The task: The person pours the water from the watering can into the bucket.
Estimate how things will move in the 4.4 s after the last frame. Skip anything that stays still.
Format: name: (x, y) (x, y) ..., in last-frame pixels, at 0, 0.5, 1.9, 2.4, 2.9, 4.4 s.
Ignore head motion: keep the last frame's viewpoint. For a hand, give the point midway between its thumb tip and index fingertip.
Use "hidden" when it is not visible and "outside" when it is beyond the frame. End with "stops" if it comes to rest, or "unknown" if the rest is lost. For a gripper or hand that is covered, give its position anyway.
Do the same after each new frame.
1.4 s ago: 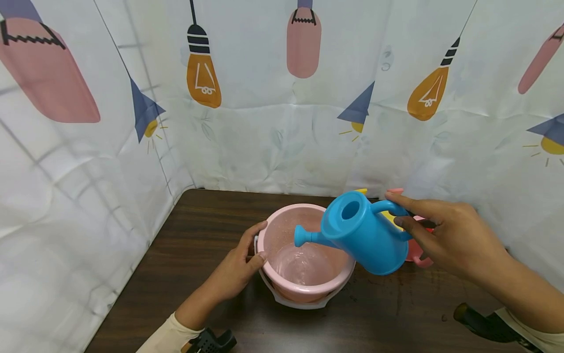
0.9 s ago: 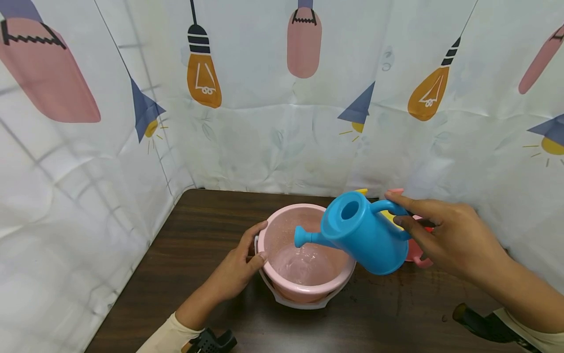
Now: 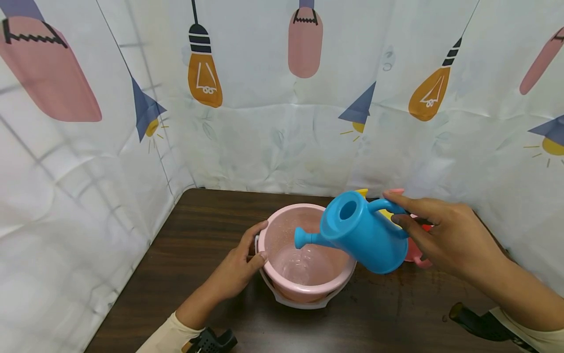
right hand: (387, 213) (386, 212) (384, 212) (384, 211) (384, 212) (375, 209)

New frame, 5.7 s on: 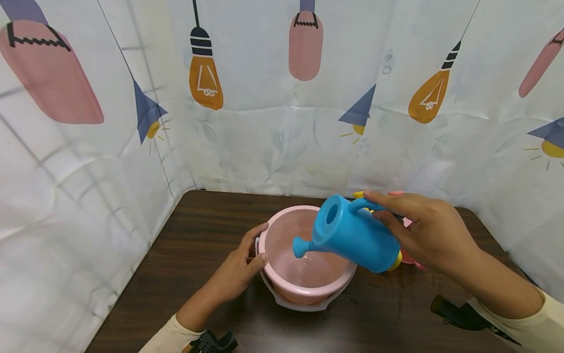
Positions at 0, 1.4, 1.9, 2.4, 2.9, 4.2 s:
blue watering can: (355, 235) (344, 237) (341, 238) (340, 238) (343, 238) (366, 235)
right hand: (366, 210) (336, 212) (332, 211) (330, 213) (334, 213) (391, 216)

